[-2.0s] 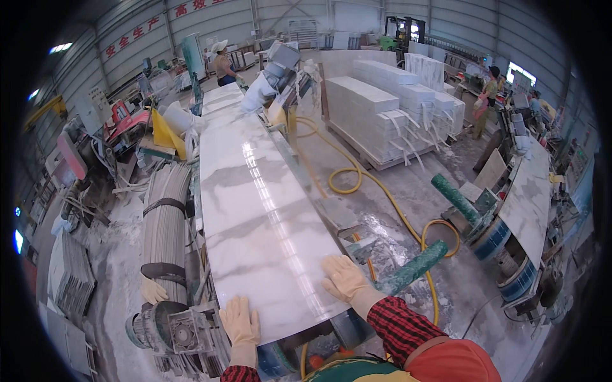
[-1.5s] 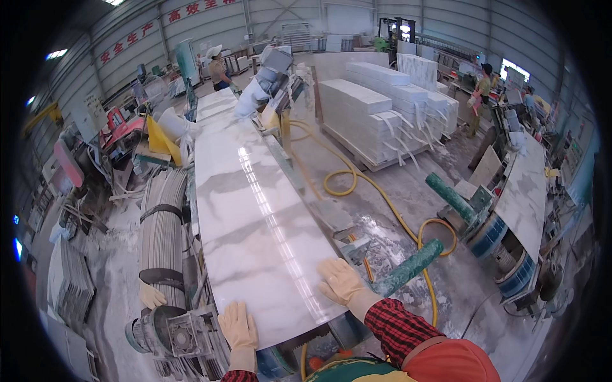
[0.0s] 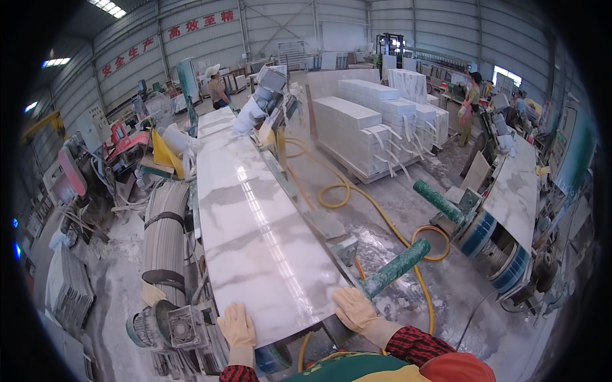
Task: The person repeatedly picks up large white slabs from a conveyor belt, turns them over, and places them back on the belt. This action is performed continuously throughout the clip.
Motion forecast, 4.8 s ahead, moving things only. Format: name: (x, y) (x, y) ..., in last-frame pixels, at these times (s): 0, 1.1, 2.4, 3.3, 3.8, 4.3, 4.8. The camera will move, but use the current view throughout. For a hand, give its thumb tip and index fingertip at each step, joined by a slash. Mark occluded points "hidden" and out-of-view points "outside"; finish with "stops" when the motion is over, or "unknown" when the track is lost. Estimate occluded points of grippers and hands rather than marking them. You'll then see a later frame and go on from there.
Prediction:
white marble slab with faint grey veins: (268, 273) (269, 282) (270, 284) (280, 290) (281, 294) (291, 314) (293, 319)
left hand: (249, 318)/(241, 306) (251, 315)/(242, 301) (249, 314)/(239, 300) (265, 349)/(255, 332) (266, 352)/(257, 335) (271, 372)/(262, 356) (252, 323)/(244, 304)
right hand: (338, 309)/(336, 296) (324, 295)/(323, 283) (318, 285)/(321, 271) (332, 346)/(324, 345) (316, 331)/(313, 331) (329, 357)/(322, 350) (335, 365)/(329, 370)

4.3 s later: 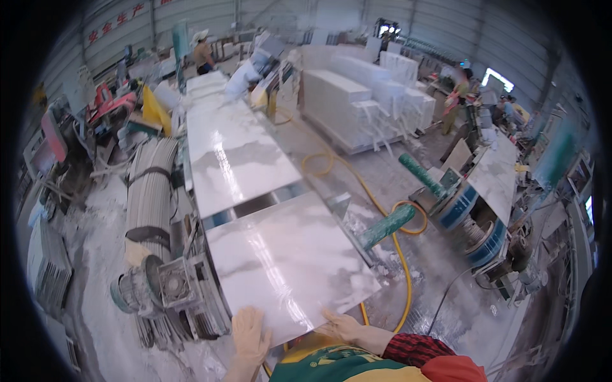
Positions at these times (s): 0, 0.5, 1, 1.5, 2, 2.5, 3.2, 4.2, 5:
white marble slab with faint grey veins: (287, 267) (288, 273) (296, 276) (301, 266) (411, 222) (453, 250) (467, 235) (470, 227) (472, 225)
left hand: (269, 330)/(260, 311) (247, 278)/(239, 256) (244, 217)/(240, 203) (258, 214)/(241, 209) (339, 187)/(327, 200) (413, 212)/(402, 221) (446, 202)/(435, 208) (449, 197)/(438, 200) (452, 196)/(442, 199)
right hand: (323, 314)/(314, 308) (330, 323)/(322, 329) (327, 326)/(320, 332) (319, 328)/(313, 320) (451, 258)/(447, 254) (479, 270)/(482, 263) (481, 272)/(486, 266) (486, 264)/(481, 270) (487, 263)/(482, 267)

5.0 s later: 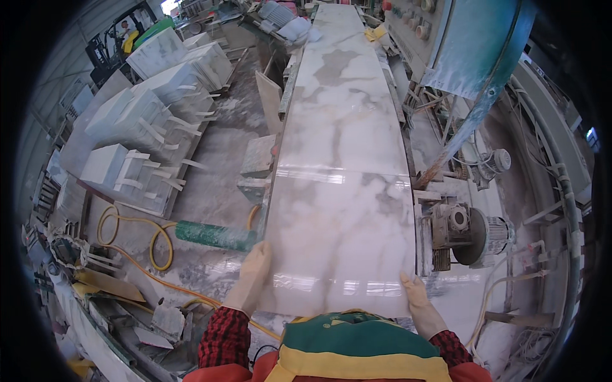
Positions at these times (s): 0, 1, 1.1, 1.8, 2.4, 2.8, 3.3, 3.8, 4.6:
white marble slab with faint grey veins: (338, 241) (339, 224) (340, 222) (342, 220) (341, 239) (342, 235) (348, 246) (343, 238) (308, 238)
left hand: (268, 241)/(263, 244) (325, 232)/(324, 208) (326, 232)/(325, 208) (281, 274)/(264, 257) (284, 292)/(289, 287) (278, 291)/(281, 288) outside outside outside
right hand: (402, 274)/(399, 270) (369, 229)/(383, 204) (368, 225)/(382, 201) (362, 195)/(375, 172) (328, 241)/(328, 226) (304, 292)/(293, 276) (379, 290)/(366, 276) (395, 278)/(382, 266) (288, 381)/(273, 377)

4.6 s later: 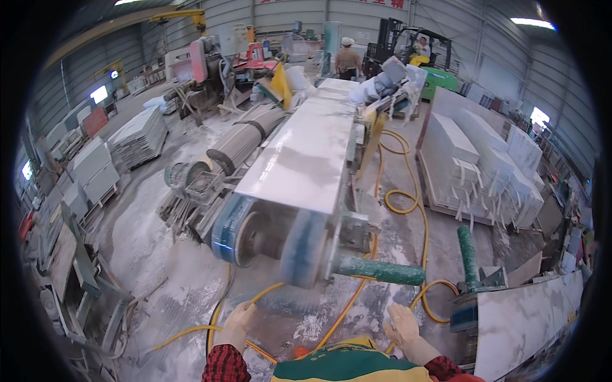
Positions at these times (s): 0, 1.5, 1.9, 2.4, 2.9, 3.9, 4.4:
white marble slab with broad grey patch: (298, 174) (300, 181) (300, 184) (303, 183) (300, 185) (297, 188) (297, 190)
left hand: (253, 305)/(251, 303) (263, 204)/(263, 196) (263, 209)/(263, 198) (263, 211)/(264, 200) (261, 209)/(262, 200) (258, 210)/(259, 202) (258, 215)/(258, 205)
right hand: (386, 324)/(390, 311) (319, 219)/(327, 211) (319, 223)/(327, 214) (324, 217)/(329, 214) (323, 218)/(330, 211) stops

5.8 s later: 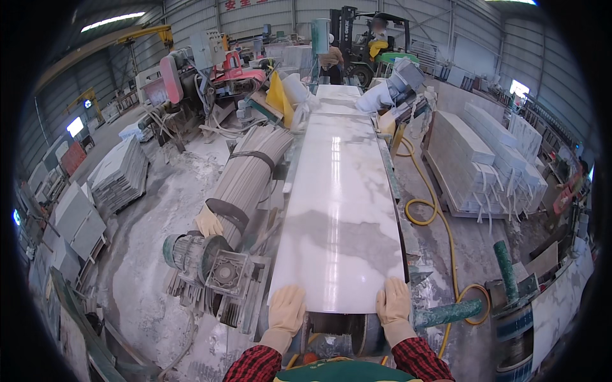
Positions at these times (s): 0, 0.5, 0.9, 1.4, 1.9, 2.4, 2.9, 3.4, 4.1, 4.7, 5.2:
white marble slab with broad grey patch: (339, 250) (339, 253) (340, 253) (339, 258) (338, 262) (337, 262) (342, 265) (341, 270) (341, 271) (343, 273) (344, 276)
left hand: (304, 305)/(303, 292) (304, 308)/(303, 297) (303, 300)/(305, 285) (309, 286)/(308, 271) (309, 289)/(308, 272) (304, 289)/(304, 273) (308, 288)/(306, 275) (308, 290)/(306, 280) (309, 295)/(307, 281) (290, 326)/(291, 309) (291, 305)/(295, 291)
right hand: (382, 292)/(389, 282) (381, 296)/(388, 285) (375, 294)/(386, 276) (374, 270)/(382, 253) (376, 247)/(383, 234) (377, 273)/(386, 260) (385, 315)/(397, 303) (385, 335)/(401, 321) (366, 346)/(368, 343) (352, 327)/(347, 329) (350, 330)/(345, 333)

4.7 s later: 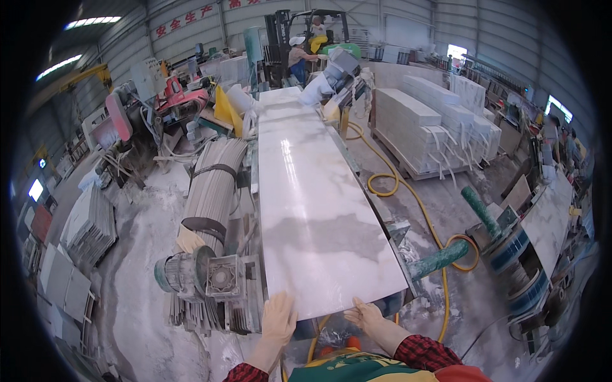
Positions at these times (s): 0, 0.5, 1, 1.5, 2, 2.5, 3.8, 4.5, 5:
white marble slab with broad grey patch: (328, 250) (330, 252) (329, 255) (330, 269) (335, 285) (338, 291) (491, 271) (502, 287) (513, 274)
left hand: (296, 313)/(292, 296) (291, 293)/(290, 279) (288, 284)/(286, 269) (295, 314)/(292, 296) (292, 292)/(290, 275) (296, 233)/(294, 219) (426, 246)/(421, 257) (488, 246)/(478, 254) (494, 243)/(485, 249)
right hand: (354, 298)/(350, 302) (353, 301)/(349, 307) (351, 303)/(347, 302) (359, 317)/(353, 317) (367, 338)/(361, 338) (362, 345)/(357, 346) (521, 298)/(519, 294) (524, 314)/(516, 322) (522, 317)/(516, 323)

